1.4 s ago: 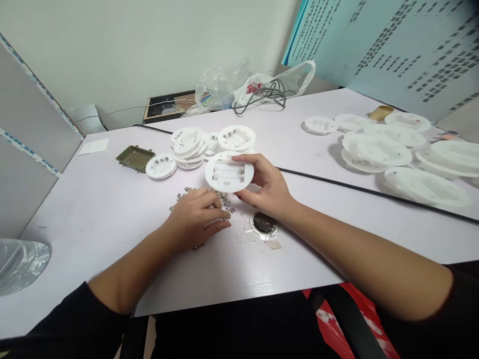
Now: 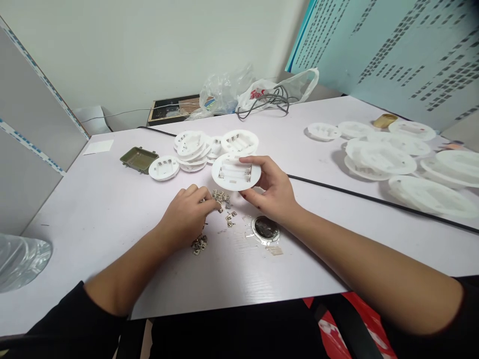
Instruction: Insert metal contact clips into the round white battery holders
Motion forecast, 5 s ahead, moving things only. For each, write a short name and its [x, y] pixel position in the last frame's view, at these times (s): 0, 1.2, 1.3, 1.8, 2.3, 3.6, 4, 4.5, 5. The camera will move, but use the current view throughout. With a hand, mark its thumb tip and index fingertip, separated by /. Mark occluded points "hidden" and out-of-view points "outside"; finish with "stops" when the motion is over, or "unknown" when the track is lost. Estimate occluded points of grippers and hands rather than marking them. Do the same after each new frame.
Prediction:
round white battery holder: [236, 172] [238, 173] [237, 174] [237, 174] [234, 180] [223, 204] [223, 201] [222, 209] [223, 209]
small metal contact clip: hidden hidden hidden hidden [200, 214] [204, 193] [204, 194] [208, 197] [213, 198]
left hand: [202, 205]/[217, 209] [203, 226]/[199, 227] [202, 225]/[198, 229] [196, 224]/[197, 226] [195, 209]/[198, 216] [197, 192]/[200, 197] [199, 192]/[202, 195] [204, 196]/[207, 198] [206, 198]/[213, 200]
right hand: [238, 188]/[238, 163] [239, 190]/[240, 167] [239, 190]/[240, 167] [240, 190]/[238, 168] [238, 193]/[235, 172] [231, 214]/[219, 189] [231, 213]/[219, 188] [229, 218]/[217, 196] [229, 220]/[220, 197]

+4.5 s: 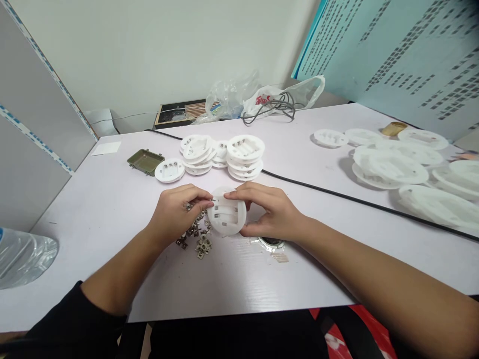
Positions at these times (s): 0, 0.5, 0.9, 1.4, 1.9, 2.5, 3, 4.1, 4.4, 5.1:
round white battery holder: [227, 212] [228, 212] [229, 214] [232, 213] [231, 214] [226, 225] [224, 227] [229, 211] [229, 209] [231, 194]
small metal contact clip: [213, 200] [218, 202] [215, 203] [215, 203] [215, 206] [215, 214] [215, 214] [219, 205] hidden hidden
left hand: [209, 199]/[212, 201] [211, 201]/[218, 203] [218, 203]/[211, 195] [216, 203]/[212, 195] [217, 205]/[211, 198] [217, 218]/[207, 207] [214, 221]/[206, 213] [205, 208]/[218, 209] [205, 207]/[218, 211] [231, 217]/[220, 213]
right hand: [233, 222]/[223, 199] [234, 224]/[226, 201] [235, 225]/[228, 199] [240, 226]/[231, 194] [239, 226]/[230, 194] [236, 230]/[221, 206] [233, 235]/[216, 212] [238, 219]/[233, 194] [230, 223]/[229, 199] [229, 200]/[251, 203]

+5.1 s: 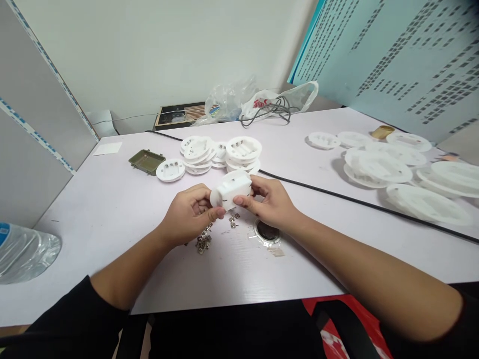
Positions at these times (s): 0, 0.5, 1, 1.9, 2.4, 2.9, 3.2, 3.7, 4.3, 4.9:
round white battery holder: [231, 189] [229, 190] hidden [262, 186] [269, 179] stops
round white battery holder: [323, 140] [323, 140] [323, 140] [323, 140] [316, 143] [323, 132] [284, 151] [214, 175] [223, 180] [220, 184]
left hand: [231, 213]/[220, 210] [221, 207]/[215, 211] [219, 207]/[221, 191] [209, 201]/[218, 188] [202, 195]/[213, 191] [194, 199]/[215, 194] [204, 196]/[216, 197] [199, 189]/[205, 192] [204, 183]/[199, 188] [205, 188]/[205, 187]
right hand: [229, 197]/[250, 201] [227, 199]/[248, 205] [249, 210]/[243, 195] [266, 200]/[273, 179] [308, 148]/[310, 145] [328, 123]/[326, 127] [290, 130]/[295, 133] [231, 177]/[237, 179] [237, 185]/[238, 169] [233, 190]/[230, 175]

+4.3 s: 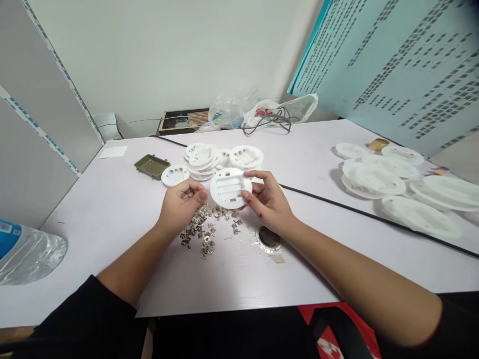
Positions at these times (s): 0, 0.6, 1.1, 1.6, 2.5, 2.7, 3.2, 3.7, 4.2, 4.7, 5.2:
round white battery holder: [231, 188] [229, 193] [230, 196] [232, 199] [234, 200] [235, 199] [236, 199] [238, 212] [239, 213] [236, 207] [239, 203]
small metal contact clip: [206, 194] [212, 195] [213, 197] [214, 201] [212, 198] [213, 197] [214, 198] [218, 205] [225, 206] hidden hidden
left hand: [210, 190]/[205, 194] [210, 194]/[210, 193] [207, 195]/[213, 196] [208, 197]/[215, 201] [219, 201]/[210, 191] [217, 199]/[210, 190] [216, 199]/[209, 191] [216, 203]/[215, 204] [211, 205]/[224, 208] [209, 203]/[222, 207] [234, 223]/[223, 217]
right hand: [242, 192]/[242, 176] [238, 197]/[234, 182] [237, 201]/[232, 186] [238, 202]/[231, 188] [240, 203]/[233, 188] [240, 202]/[233, 189] [241, 202]/[234, 190] [229, 246]/[222, 187] [239, 227]/[229, 192] [234, 222]/[226, 188] [230, 212]/[235, 203]

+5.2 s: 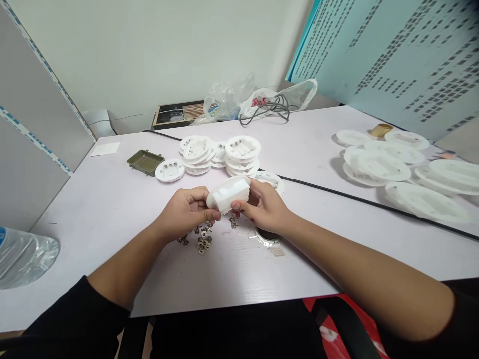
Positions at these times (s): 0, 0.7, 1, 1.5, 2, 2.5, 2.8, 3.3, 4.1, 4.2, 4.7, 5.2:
round white battery holder: [228, 194] [231, 189] [236, 194] [235, 188] [235, 187] [234, 188] [233, 190] [232, 190] [229, 198] stops
small metal contact clip: hidden hidden hidden hidden hidden hidden [213, 225] [212, 216] [215, 198] [215, 199] [216, 200] [216, 204]
left hand: [229, 218]/[218, 212] [218, 207]/[212, 212] [218, 204]/[225, 194] [208, 219]/[211, 222] [209, 216]/[212, 222] [208, 227]/[210, 230] [209, 230]/[212, 228] [209, 216]/[213, 219] [211, 200]/[212, 202] [212, 201]/[214, 203] [221, 205]/[215, 196] [220, 206]/[214, 187]
right hand: [225, 206]/[231, 196] [228, 200]/[230, 194] [235, 193]/[236, 192] [232, 202]/[240, 173] [233, 202]/[238, 175] [231, 205]/[235, 177] [231, 204]/[235, 178] [232, 205]/[233, 179] [227, 212]/[226, 186] [227, 213]/[225, 187] [226, 216]/[226, 188] [227, 218]/[226, 188]

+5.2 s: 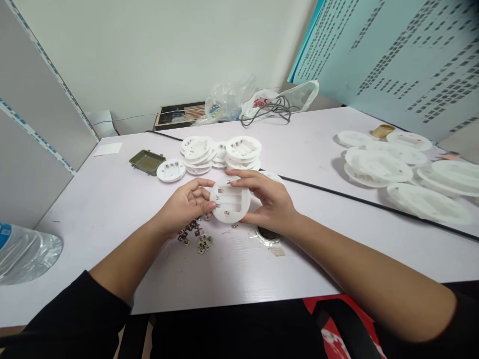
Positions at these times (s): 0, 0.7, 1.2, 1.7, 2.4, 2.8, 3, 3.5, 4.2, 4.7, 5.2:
round white battery holder: [230, 199] [226, 208] [231, 199] [232, 197] [229, 199] [228, 198] [228, 198] [247, 186] [266, 181] stops
left hand: [221, 206]/[215, 187] [221, 207]/[212, 198] [207, 206]/[220, 208] [214, 208]/[223, 211] [223, 217]/[217, 212] [219, 209]/[216, 207] [222, 207]/[217, 204] [220, 211]/[215, 184] [213, 202]/[220, 189] [213, 202]/[221, 190] [214, 203]/[223, 192]
right hand: [227, 217]/[226, 187] [225, 225]/[222, 200] [230, 216]/[232, 185] [230, 217]/[233, 185] [221, 211]/[246, 202] [219, 208]/[248, 206] [221, 206]/[248, 207] [257, 189]/[252, 185] [267, 203]/[265, 183] [331, 154]/[357, 145] [345, 151]/[362, 153]

